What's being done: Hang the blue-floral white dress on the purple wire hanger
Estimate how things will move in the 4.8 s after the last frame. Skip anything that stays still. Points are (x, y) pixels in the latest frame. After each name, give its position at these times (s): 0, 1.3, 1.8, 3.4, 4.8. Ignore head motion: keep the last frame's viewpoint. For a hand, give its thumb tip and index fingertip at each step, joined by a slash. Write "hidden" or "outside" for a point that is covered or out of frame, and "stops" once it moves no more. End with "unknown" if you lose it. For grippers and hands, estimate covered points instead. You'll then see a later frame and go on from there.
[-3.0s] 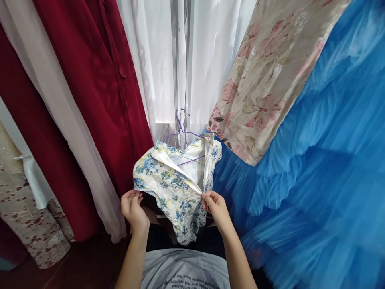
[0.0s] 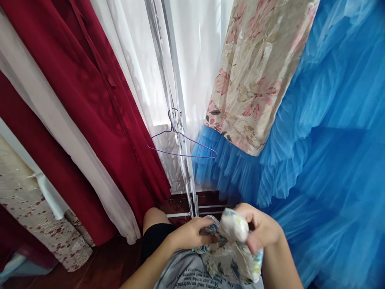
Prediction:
blue-floral white dress: (232, 250) (184, 186) (184, 182) (187, 187) (182, 186)
left hand: (217, 240)/(221, 232) (144, 177)/(138, 179) (151, 136)/(147, 133) (158, 180)/(160, 176) (175, 211)/(171, 201)
right hand: (252, 246)/(245, 241) (189, 140)/(191, 140) (199, 141)/(200, 147) (219, 140)/(218, 143) (190, 190)/(194, 197)

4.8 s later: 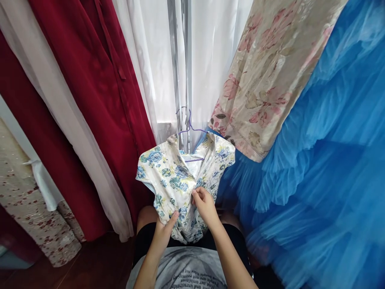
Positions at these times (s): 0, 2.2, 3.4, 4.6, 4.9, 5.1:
blue-floral white dress: (183, 186) (195, 189) (209, 222) (184, 191) (179, 190) (175, 191)
left hand: (176, 211)/(172, 200) (168, 180)/(167, 183) (183, 217)/(175, 221) (153, 163)/(147, 166) (148, 156)/(142, 155) (143, 155)/(138, 157)
right hand: (193, 191)/(195, 198) (209, 180)/(210, 186) (234, 208)/(237, 212) (209, 169)/(200, 166) (204, 168)/(202, 170) (198, 163)/(203, 169)

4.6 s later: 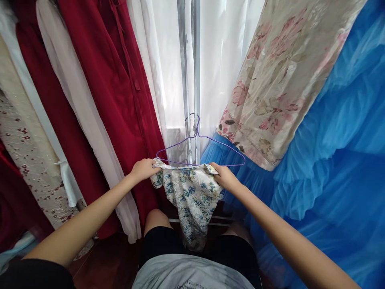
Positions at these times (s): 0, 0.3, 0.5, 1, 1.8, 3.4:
blue-floral white dress: (190, 195) (185, 194) (182, 194) (187, 197) (196, 199) (195, 191)
purple wire hanger: (199, 149) (199, 149) (195, 149) (203, 149) (202, 148) (187, 141)
left hand: (162, 167)/(156, 169) (157, 159)/(152, 158) (153, 158)/(148, 160) (175, 150)/(177, 146) (180, 146)/(184, 143) (153, 154)/(155, 155)
right hand: (216, 175)/(208, 171) (212, 174)/(209, 175) (206, 169)/(210, 175) (211, 174)/(207, 168) (232, 170)/(238, 150) unknown

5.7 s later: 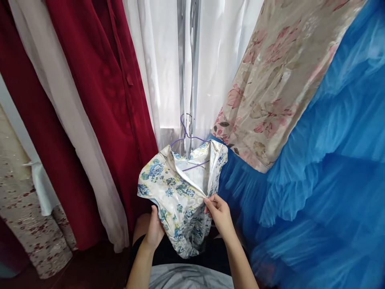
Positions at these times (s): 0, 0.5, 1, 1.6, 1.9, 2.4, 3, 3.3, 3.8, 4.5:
blue-floral white dress: (182, 199) (186, 196) (188, 193) (184, 184) (184, 187) (187, 191) (187, 190) (191, 186) (202, 193) (195, 240)
left hand: (157, 202)/(169, 198) (155, 201)/(148, 199) (201, 211)/(200, 215) (187, 220)/(194, 218) (192, 204)/(191, 207) (193, 160)/(194, 164) (157, 144)/(156, 147) (131, 171)/(132, 171) (179, 181)/(180, 182) (204, 200)/(206, 197)
right hand: (204, 196)/(208, 206) (209, 199)/(212, 208) (199, 210)/(203, 217) (191, 151)/(191, 155) (193, 156)/(193, 158) (196, 162)/(201, 167) (196, 178)/(196, 183) (192, 191)/(192, 196) (222, 188)/(220, 189) (195, 228)/(185, 215)

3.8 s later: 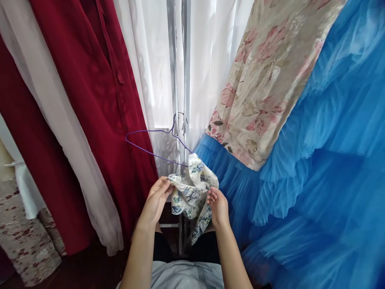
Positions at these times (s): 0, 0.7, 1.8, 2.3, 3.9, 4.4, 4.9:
blue-floral white dress: (194, 193) (183, 241) (170, 202) (165, 188) (181, 194) (177, 192) (177, 195)
left hand: (170, 181)/(170, 182) (194, 199)/(197, 197) (130, 174)/(134, 171) (140, 148)/(144, 145) (144, 154)/(140, 146) (145, 157)/(139, 149) (135, 162)/(131, 156)
right hand: (215, 188)/(213, 189) (184, 228)/(175, 216) (188, 174)/(189, 170) (187, 167)/(192, 174) unknown

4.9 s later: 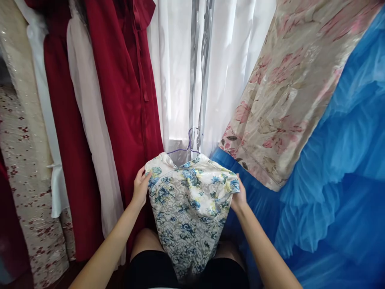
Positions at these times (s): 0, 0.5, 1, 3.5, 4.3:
left hand: (152, 172)/(148, 165) (139, 165)/(139, 167) (158, 168)/(159, 169) (169, 216)/(183, 212) (190, 233)/(190, 227)
right hand: (227, 171)/(215, 175) (236, 180)/(221, 184) (240, 176)/(219, 173) (201, 211)/(202, 218) (205, 211)/(208, 224)

